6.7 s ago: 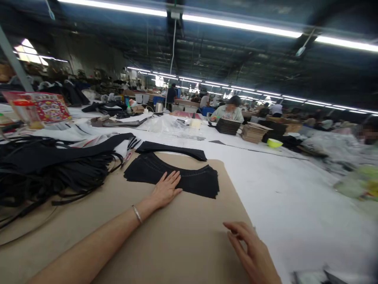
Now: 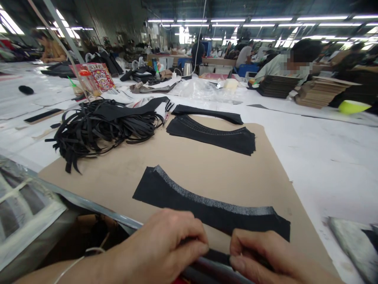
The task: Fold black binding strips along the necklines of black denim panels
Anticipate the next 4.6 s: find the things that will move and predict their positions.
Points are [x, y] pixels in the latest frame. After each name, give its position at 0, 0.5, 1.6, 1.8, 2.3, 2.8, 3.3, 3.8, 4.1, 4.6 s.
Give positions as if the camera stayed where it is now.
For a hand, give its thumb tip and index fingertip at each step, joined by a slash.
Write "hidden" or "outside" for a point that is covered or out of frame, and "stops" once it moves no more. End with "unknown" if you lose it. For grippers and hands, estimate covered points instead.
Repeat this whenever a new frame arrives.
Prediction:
black denim panel with glued neckline: [208, 215] [208, 211] [204, 210] [205, 211] [204, 211] [209, 211] [219, 211] stops
black binding strip: [219, 256] [207, 202] [202, 203] [203, 203] [202, 204] [207, 204] [213, 205] [210, 205] stops
left hand: [203, 242]/[208, 256] [194, 197]/[197, 198] [191, 196]/[194, 199] [191, 196]/[194, 198] [190, 195]/[193, 198] [195, 198]/[207, 197] [193, 212]/[216, 207] [199, 212]/[219, 209] [210, 216]/[226, 212] [211, 223]/[231, 217]
right hand: [230, 257]/[242, 275] [221, 203]/[222, 212] [214, 202]/[217, 212] [214, 201]/[217, 212] [215, 202]/[217, 212] [215, 204]/[220, 201] [244, 210]/[250, 216] [243, 210]/[245, 216] [243, 210]/[246, 215] [243, 207]/[245, 212]

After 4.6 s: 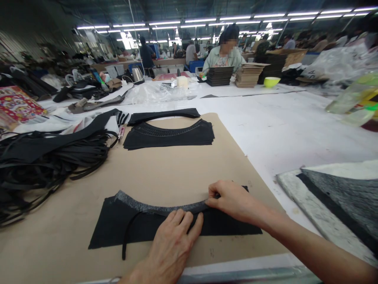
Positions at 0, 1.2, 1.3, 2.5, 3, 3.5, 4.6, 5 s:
black denim panel with glued neckline: [180, 222] [177, 223] [176, 223] [175, 222] [191, 223] [175, 230] [174, 226] [174, 225]
black binding strip: [180, 214] [177, 214] [176, 213] [174, 214] [188, 213] [175, 218] [171, 214] [172, 214]
left hand: [186, 232]/[203, 216] [191, 230]/[207, 209] [191, 229]/[208, 209] [195, 222]/[209, 207] [204, 232]/[205, 207] [170, 228]/[177, 218] [133, 207]/[137, 204] [134, 206]/[136, 204]
right hand: [210, 201]/[213, 204] [231, 192]/[232, 197] [232, 192]/[232, 196] [234, 191]/[235, 190] [231, 187]/[236, 192] unknown

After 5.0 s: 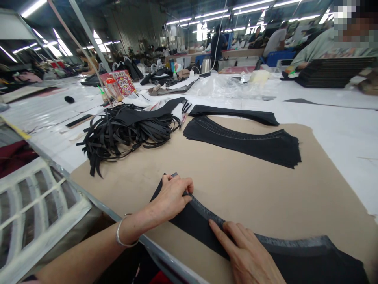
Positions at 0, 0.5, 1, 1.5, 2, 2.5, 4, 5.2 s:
black denim panel with glued neckline: [230, 245] [227, 247] [218, 238] [212, 232] [209, 229] [209, 231] [212, 233] [208, 229]
black binding strip: [228, 230] [225, 231] [217, 224] [213, 221] [210, 219] [211, 220] [214, 222] [210, 219]
left hand: [188, 197]/[191, 195] [187, 197]/[189, 194] [177, 184]/[180, 183] [178, 182]/[179, 180] [177, 183]/[178, 177] [175, 181]/[177, 178] [174, 177]/[175, 179] [165, 178]/[175, 179]
right hand: [240, 250]/[211, 222] [214, 234]/[195, 209] [208, 231]/[193, 207] [210, 229]/[194, 207] [195, 217]/[182, 194] [196, 214]/[182, 193] [197, 216]/[183, 195] [198, 209]/[187, 192]

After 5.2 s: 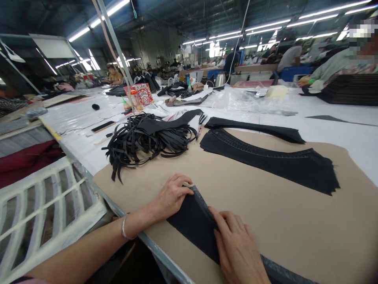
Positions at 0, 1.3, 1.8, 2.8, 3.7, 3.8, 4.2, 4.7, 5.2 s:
black denim panel with glued neckline: [236, 257] [226, 251] [224, 248] [222, 247] [222, 246] [221, 245] [232, 256] [234, 264] [236, 265]
black binding strip: [238, 245] [228, 240] [227, 238] [225, 237] [225, 236] [224, 236] [234, 244] [237, 252] [239, 253]
left hand: [186, 191]/[196, 194] [190, 191]/[195, 193] [188, 186]/[194, 187] [182, 199]/[192, 196] [180, 203]/[190, 198] [180, 204]/[190, 199] [190, 201]/[191, 198] [192, 202]/[200, 211] [192, 204]/[203, 214]
right hand: [222, 231]/[209, 208] [202, 204]/[198, 202] [203, 204]/[194, 198] [200, 205]/[190, 193] [197, 203]/[189, 187] [197, 202]/[190, 186] [202, 212]/[200, 204] [208, 217]/[204, 217] [210, 221]/[204, 218]

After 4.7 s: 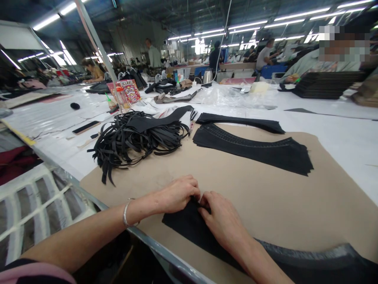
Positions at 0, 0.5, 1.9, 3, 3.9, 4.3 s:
black denim panel with glued neckline: [233, 247] [236, 247] [250, 257] [259, 265] [274, 275] [274, 273]
black binding strip: [235, 236] [237, 236] [251, 244] [260, 250] [273, 259] [273, 258]
left hand: [190, 196]/[198, 204] [190, 198]/[202, 206] [193, 211]/[210, 211] [197, 230]/[219, 223] [224, 240]/[231, 234] [232, 240]/[242, 240]
right hand: [206, 209]/[203, 208] [208, 211]/[203, 210] [222, 225]/[215, 228] [232, 239]/[224, 238] [245, 239]/[236, 227] [250, 248]/[248, 243]

